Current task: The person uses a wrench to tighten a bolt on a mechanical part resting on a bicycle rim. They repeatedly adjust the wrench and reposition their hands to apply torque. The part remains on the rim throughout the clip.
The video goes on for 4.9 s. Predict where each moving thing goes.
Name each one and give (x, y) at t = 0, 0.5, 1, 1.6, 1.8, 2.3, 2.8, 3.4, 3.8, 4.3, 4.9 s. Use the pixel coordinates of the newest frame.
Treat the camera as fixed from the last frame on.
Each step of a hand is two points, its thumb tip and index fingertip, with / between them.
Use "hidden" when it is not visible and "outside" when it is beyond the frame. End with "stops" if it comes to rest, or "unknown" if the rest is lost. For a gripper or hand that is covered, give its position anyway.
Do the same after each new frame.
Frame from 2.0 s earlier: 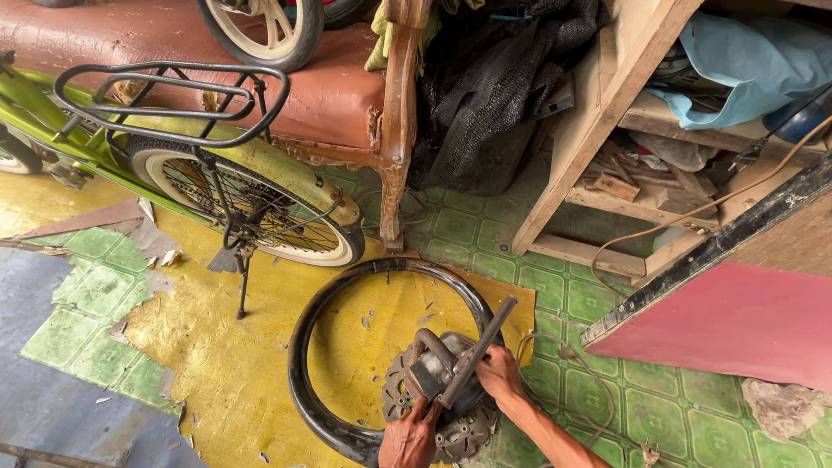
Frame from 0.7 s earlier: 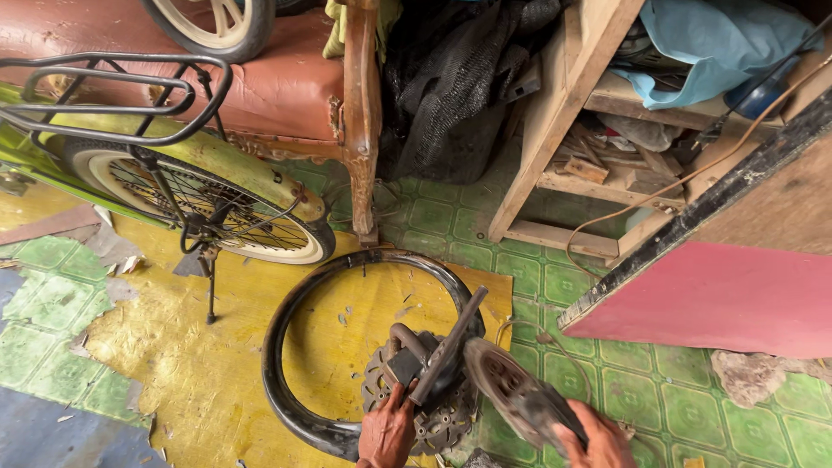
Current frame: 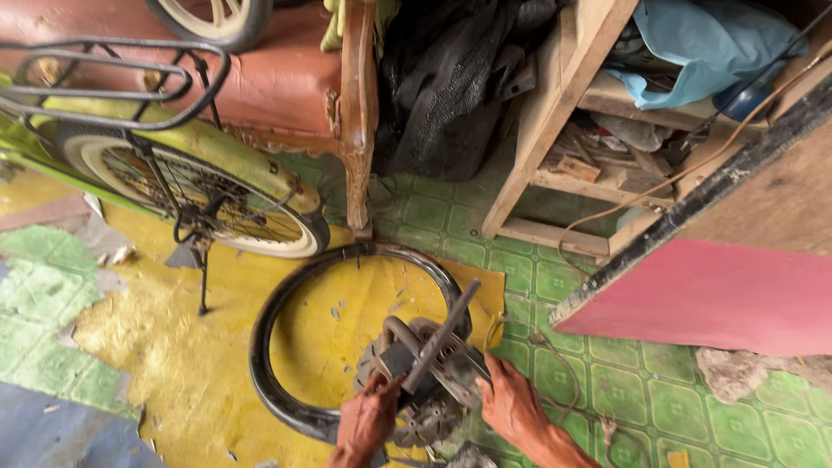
old metal flat iron: (464, 372) (461, 371) (459, 373) (461, 373) (461, 375) (475, 391) stops
black rubber sheet: hidden hidden (380, 462) (380, 462) (369, 450) (365, 447) (406, 458) (403, 435) (403, 436) (406, 438) (386, 423)
metal scissors: (413, 463) (413, 463) (413, 463) (413, 463) (413, 463) (413, 463) hidden hidden hidden hidden outside
left hand: (392, 395)/(405, 377) (385, 395)/(387, 380) (405, 396)/(385, 385) (368, 406)/(363, 389) (336, 435)/(327, 431) (379, 452)/(339, 439) outside/(406, 447) (415, 443)/(416, 438) (418, 445)/(419, 427) (419, 445)/(418, 444) (396, 437)/(397, 435)
right hand: (485, 386)/(490, 355) (480, 383)/(481, 359) (474, 383)/(478, 353) (460, 378)/(473, 348) (459, 381)/(475, 345) (464, 434)/(461, 421) outside outside outside/(462, 444) outside/(455, 460) (457, 458)/(459, 456)

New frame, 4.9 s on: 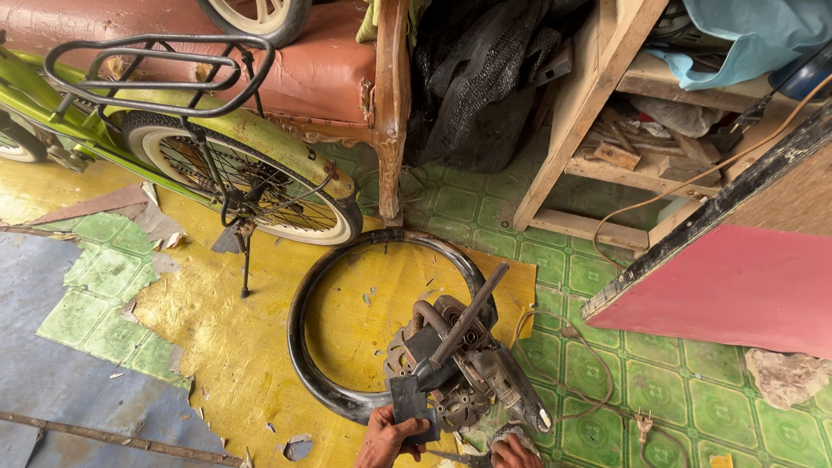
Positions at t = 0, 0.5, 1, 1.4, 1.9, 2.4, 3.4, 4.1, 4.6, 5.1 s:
black rubber sheet: (412, 406) (410, 405) (400, 400) (430, 440) (454, 450) (442, 421) (418, 367) stops
metal scissors: (462, 458) (465, 456) (468, 457) (481, 456) (467, 442) (461, 421) (474, 422) (452, 422) (449, 423) (445, 422)
left hand: (422, 420)/(423, 418) (420, 419)/(419, 419) (409, 418)/(412, 419) (439, 461)/(438, 457) (453, 423)/(449, 421) (391, 387)/(426, 402) (414, 392)/(416, 380) (422, 392)/(418, 375) (421, 396)/(417, 382) (417, 396)/(412, 385)
right hand: (481, 446)/(484, 444) (479, 450)/(494, 458) (486, 464)/(497, 459) (482, 464)/(485, 462) (486, 453)/(490, 445) (478, 441)/(483, 430) (488, 462)/(508, 451) (469, 463)/(487, 449) (461, 464)/(482, 449) (457, 464)/(479, 450)

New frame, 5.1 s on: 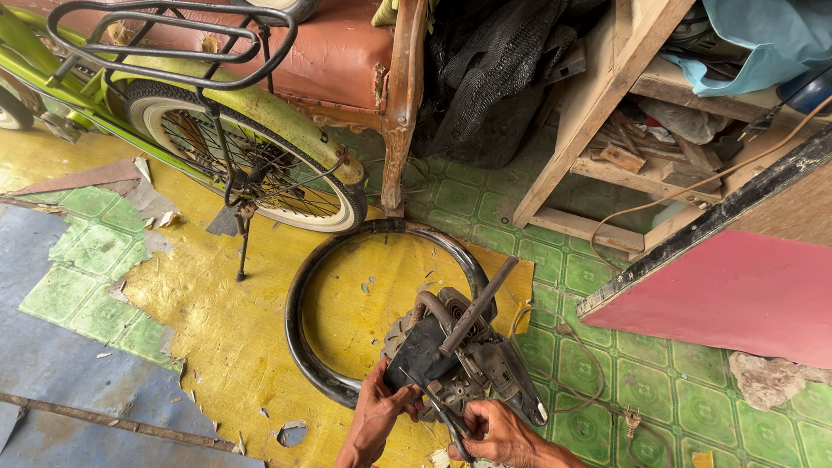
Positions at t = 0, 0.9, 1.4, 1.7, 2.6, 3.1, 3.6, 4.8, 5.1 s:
black rubber sheet: (420, 354) (420, 354) (421, 355) (421, 354) (421, 357) (422, 367) (425, 366) (442, 372) (445, 376)
left hand: (417, 385)/(411, 374) (418, 387)/(413, 375) (420, 388)/(416, 375) (418, 388)/(415, 375) (419, 390)/(418, 371) (422, 397)/(424, 388) (421, 395)/(419, 383) (405, 368)/(421, 350) (409, 371)/(423, 353)
right hand: (455, 452)/(476, 439) (454, 451)/(473, 439) (455, 450)/(476, 438) (456, 448)/(484, 435) (458, 450)/(488, 435) (458, 452)/(488, 436) (455, 452)/(483, 437) (458, 445)/(463, 449) (465, 448)/(463, 451)

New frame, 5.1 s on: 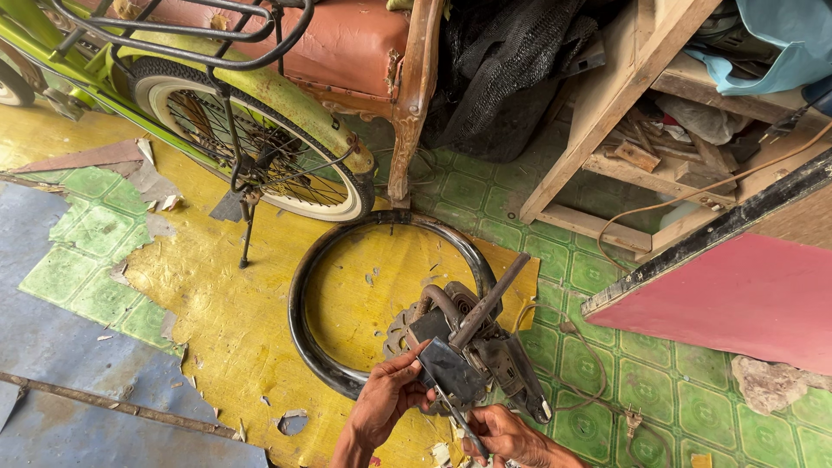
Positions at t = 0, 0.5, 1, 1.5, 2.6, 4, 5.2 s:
black rubber sheet: (452, 369) (448, 364) (451, 364) (455, 366) (456, 371) (448, 370) (428, 344)
metal scissors: (459, 416) (459, 405) (455, 407) (461, 410) (461, 413) (459, 415) (457, 446)
left hand: (416, 363)/(430, 345) (412, 359)/(420, 365) (428, 370)/(427, 385) (434, 374)/(432, 390) (438, 383)/(436, 398) (426, 377)/(425, 391) (412, 365)/(418, 381)
right hand: (471, 442)/(467, 444) (473, 428)/(472, 432) (465, 430)/(460, 427) (466, 430)/(472, 432) (483, 426)/(462, 424) (471, 431)/(462, 429) (455, 421)/(455, 410)

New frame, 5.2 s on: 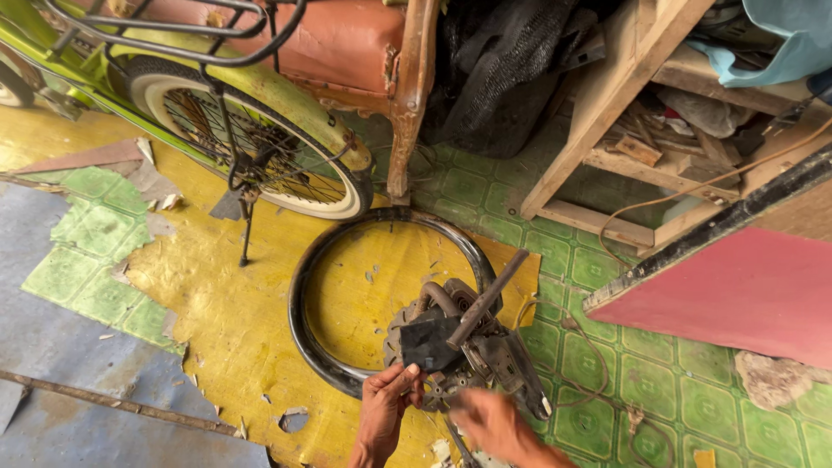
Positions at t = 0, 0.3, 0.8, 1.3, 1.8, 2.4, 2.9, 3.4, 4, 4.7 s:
black rubber sheet: (429, 344) (432, 347) (427, 349) (437, 354) (437, 356) (424, 347) (423, 345) (422, 346) (410, 337) (432, 342)
metal scissors: (458, 442) (458, 442) (458, 442) (458, 442) (458, 442) (458, 442) (458, 442) (460, 422) (462, 398) (458, 395)
left hand: (413, 366)/(419, 382) (422, 374)/(429, 384) (419, 370)/(427, 379) (422, 371)/(429, 379) (423, 373)/(427, 380) (418, 374)/(416, 385) (417, 372)/(404, 388) (413, 369)/(406, 380) (404, 355)/(391, 369) (431, 365)/(420, 375)
right hand: (457, 421)/(457, 410) (436, 371)/(434, 374) (436, 374)/(437, 384) (444, 377)/(441, 388) (443, 377)/(440, 388) outside outside outside/(494, 461) (493, 438)/(482, 422) (478, 416)/(462, 398)

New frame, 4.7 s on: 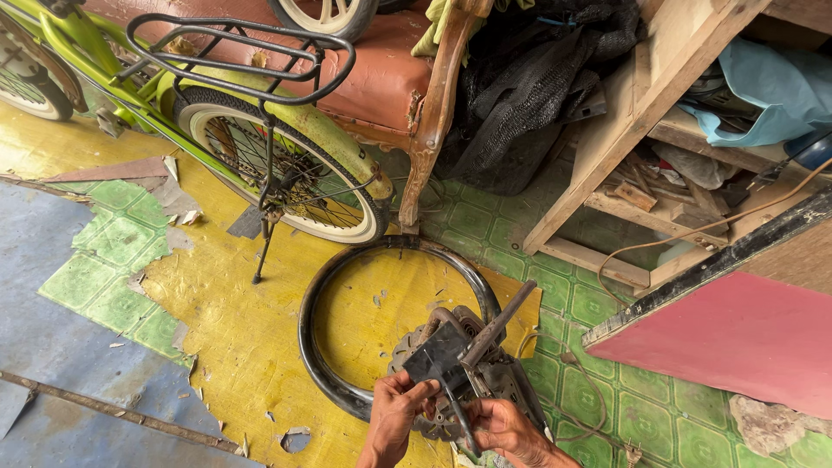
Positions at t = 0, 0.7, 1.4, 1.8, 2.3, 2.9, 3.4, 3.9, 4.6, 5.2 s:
black rubber sheet: (437, 359) (434, 361) (426, 362) (437, 364) (427, 346) (389, 354) (401, 428) hidden hidden hidden
metal scissors: (459, 412) (454, 412) (467, 467) hidden hidden hidden hidden hidden hidden hidden
left hand: (434, 382)/(423, 391) (432, 384)/(428, 391) (415, 379)/(396, 393) (431, 390)/(423, 396) (423, 354)/(424, 364) (388, 356)/(379, 369) (434, 399)/(430, 402) (458, 374)/(463, 370) stops
right hand: (477, 434)/(461, 418) (473, 435)/(462, 424) outside/(466, 459) (468, 410)/(463, 400) (439, 370)/(441, 373) (443, 372)/(435, 367) (471, 382)/(473, 378) (477, 380)/(480, 373) stops

